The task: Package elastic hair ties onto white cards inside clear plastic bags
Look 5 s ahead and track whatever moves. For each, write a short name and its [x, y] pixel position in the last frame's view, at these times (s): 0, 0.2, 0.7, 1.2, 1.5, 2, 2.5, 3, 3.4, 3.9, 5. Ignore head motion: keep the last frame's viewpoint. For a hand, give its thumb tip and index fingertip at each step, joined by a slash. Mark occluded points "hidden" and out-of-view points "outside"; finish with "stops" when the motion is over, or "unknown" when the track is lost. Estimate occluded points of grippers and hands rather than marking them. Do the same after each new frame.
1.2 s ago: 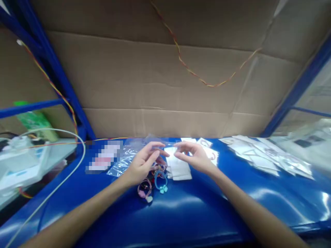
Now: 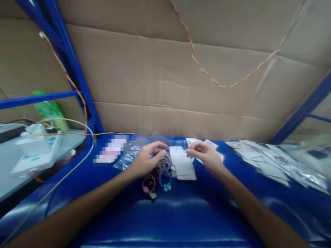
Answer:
clear plastic bag: [177, 146] [177, 151] [175, 146] [156, 135] [154, 138] [157, 140] stops
clear plastic bag: hidden hidden hidden hidden hidden [204, 152] [207, 146] [176, 158] [177, 161] [174, 163] [175, 163]
white card: hidden hidden hidden hidden hidden [204, 152] [207, 146] [176, 158] [177, 161] [174, 163] [175, 163]
red-orange hair tie: hidden hidden hidden hidden hidden [207, 155] [207, 146] [174, 164] stops
left hand: [167, 152]/[168, 152] [167, 151]/[169, 158] [163, 148]/[166, 149] [146, 138]/[153, 134] [149, 144]/[153, 140] [166, 152]/[167, 148] [166, 159]/[169, 156] [170, 160]/[167, 172] [171, 160]/[172, 166] [174, 161]/[172, 161] [175, 160]/[171, 161]
right hand: [186, 151]/[190, 152] [187, 151]/[187, 151] [189, 148]/[188, 148] [191, 144]/[191, 146] [196, 143]/[195, 145] [200, 163]/[199, 148] [202, 155]/[201, 134] [177, 174]/[185, 141] [182, 159]/[183, 157] [183, 167]/[178, 155] [185, 159]/[181, 161]

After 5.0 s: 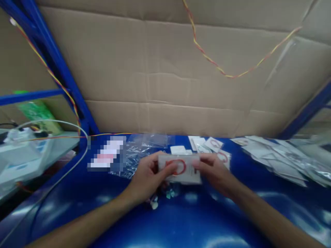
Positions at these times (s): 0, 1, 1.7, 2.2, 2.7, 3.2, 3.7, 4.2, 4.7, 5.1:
clear plastic bag: [179, 168] [177, 161] [181, 161] [169, 149] [151, 134] [147, 125] [148, 127] [161, 134] [159, 131] [156, 135]
white card: [179, 168] [175, 161] [178, 161] [182, 152] [177, 159] [174, 164] [194, 161] [189, 169] stops
red-orange hair tie: [177, 167] [171, 160] [176, 161] [181, 152] [174, 150] [165, 171] [170, 200] stops
left hand: [179, 165]/[175, 165] [174, 159]/[168, 159] [171, 156]/[171, 163] [159, 142]/[162, 148] [135, 128]/[136, 134] [129, 125]/[130, 131] [134, 129]/[134, 133] [150, 138]/[148, 137] [146, 141]/[155, 133] [153, 147]/[158, 142]
right hand: [191, 164]/[186, 165] [196, 155]/[194, 152] [193, 157]/[193, 158] [197, 150]/[201, 151] [189, 154]/[195, 156] [187, 168]/[185, 167] [199, 145]/[198, 145] [193, 146]/[189, 147] [205, 142]/[199, 144] [202, 153]/[202, 145]

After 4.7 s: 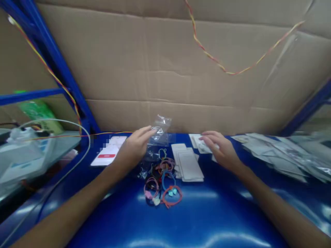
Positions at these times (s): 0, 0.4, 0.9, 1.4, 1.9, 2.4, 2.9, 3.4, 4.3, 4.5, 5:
clear plastic bag: hidden [207, 146] [208, 136] [179, 160] [184, 162] [188, 161] [192, 162] [191, 165] [186, 152] [187, 153] [190, 153]
white card: hidden [207, 146] [208, 136] [179, 160] [185, 162] [189, 161] [192, 162] [191, 165] [186, 152] [187, 153] [190, 153]
pale grey-blue hair tie: hidden hidden hidden hidden hidden hidden hidden hidden [194, 157] [195, 157] [201, 153]
left hand: [148, 139]/[156, 132] [154, 145]/[159, 140] [159, 149]/[163, 145] [176, 159]/[176, 153] [173, 160]/[174, 152] [172, 157]/[174, 157] [173, 170]/[180, 171] [177, 172]/[185, 170] [160, 150]/[163, 151] [159, 153]/[169, 152] [173, 160]/[171, 158]
right hand: [205, 139]/[200, 141] [202, 151]/[202, 143] [213, 139]/[209, 139] [189, 160]/[182, 155] [188, 159]/[184, 154] [191, 157]/[187, 153] [193, 152]/[191, 153] [193, 153]/[192, 139] [193, 149]/[194, 158] [195, 149]/[193, 154] [198, 148]/[198, 155]

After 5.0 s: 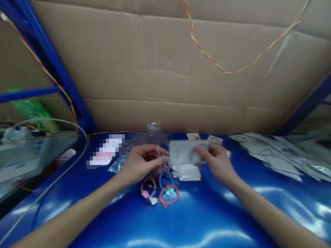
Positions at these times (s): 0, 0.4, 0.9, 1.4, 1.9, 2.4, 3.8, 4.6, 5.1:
clear plastic bag: [187, 152] [185, 155] [184, 146] [193, 142] [200, 139] [190, 155] [181, 156] [180, 147] [179, 149]
white card: [187, 152] [184, 155] [171, 144] [143, 129] [180, 155] [183, 162] stops
pale grey-blue hair tie: [198, 152] [195, 157] [188, 149] [194, 150] [205, 147] [195, 156] [186, 160] [181, 151] [180, 150]
left hand: [170, 159]/[168, 157] [169, 159]/[165, 161] [161, 144]/[154, 146] [136, 129]/[130, 131] [177, 144]/[178, 144] [167, 148]/[184, 147] [168, 157]/[165, 158] [167, 151]/[165, 149] [165, 149]/[164, 147]
right hand: [195, 147]/[194, 154] [192, 152]/[191, 160] [196, 144]/[191, 142] [195, 145]/[196, 146] [203, 142]/[205, 148] [193, 153]/[193, 154] [186, 156]/[184, 157] [193, 151]/[189, 146] [191, 153]/[187, 149]

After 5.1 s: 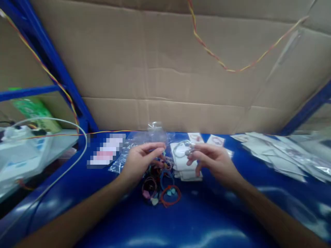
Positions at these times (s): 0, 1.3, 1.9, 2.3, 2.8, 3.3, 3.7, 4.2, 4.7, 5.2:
clear plastic bag: [181, 149] [180, 157] [210, 157] [189, 168] [160, 129] [157, 132] [152, 132] stops
pale grey-blue hair tie: [181, 150] [177, 158] [156, 159] [157, 189] stops
clear plastic bag: [195, 138] [195, 138] [195, 138] [195, 138] [195, 138] [195, 138] [196, 138] [186, 151] [185, 158] [185, 166]
white card: [195, 138] [195, 138] [195, 138] [195, 138] [195, 138] [195, 138] [196, 138] [186, 151] [185, 158] [185, 166]
left hand: [167, 149]/[166, 147] [174, 167]/[175, 166] [170, 157]/[160, 174] [167, 167]/[164, 177] [157, 136]/[155, 138] [164, 132]/[158, 133] [169, 155]/[168, 153] [171, 163]/[168, 140] [172, 167]/[174, 165] [162, 154]/[164, 159]
right hand: [193, 154]/[189, 149] [189, 159]/[188, 160] [206, 139]/[208, 146] [196, 147]/[194, 151] [204, 138]/[199, 138] [201, 147]/[196, 140] [201, 146]/[196, 137] [193, 152]/[188, 149] [191, 157]/[187, 155] [188, 158]/[181, 154]

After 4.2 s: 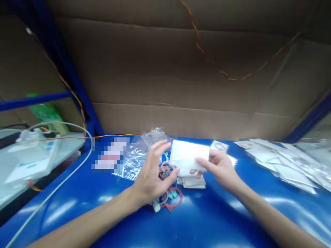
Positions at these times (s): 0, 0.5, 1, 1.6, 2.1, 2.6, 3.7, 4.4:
clear plastic bag: [189, 157] [188, 164] [187, 172] [186, 164] [194, 167] [192, 169] [189, 154] [208, 133]
white card: [189, 157] [188, 164] [188, 172] [186, 164] [194, 166] [192, 169] [187, 154] [188, 164]
left hand: [174, 169]/[172, 146] [175, 172]/[177, 171] [166, 159]/[167, 164] [160, 154]/[168, 153] [174, 167]/[182, 169] [171, 166]/[188, 166] [172, 157]/[176, 164] [168, 158]/[171, 155]
right hand: [196, 158]/[191, 155] [193, 163]/[190, 161] [191, 164]/[184, 159] [193, 163]/[185, 160] [195, 169]/[187, 168] [195, 165]/[194, 171] [204, 150]/[200, 160] [224, 135]/[221, 141]

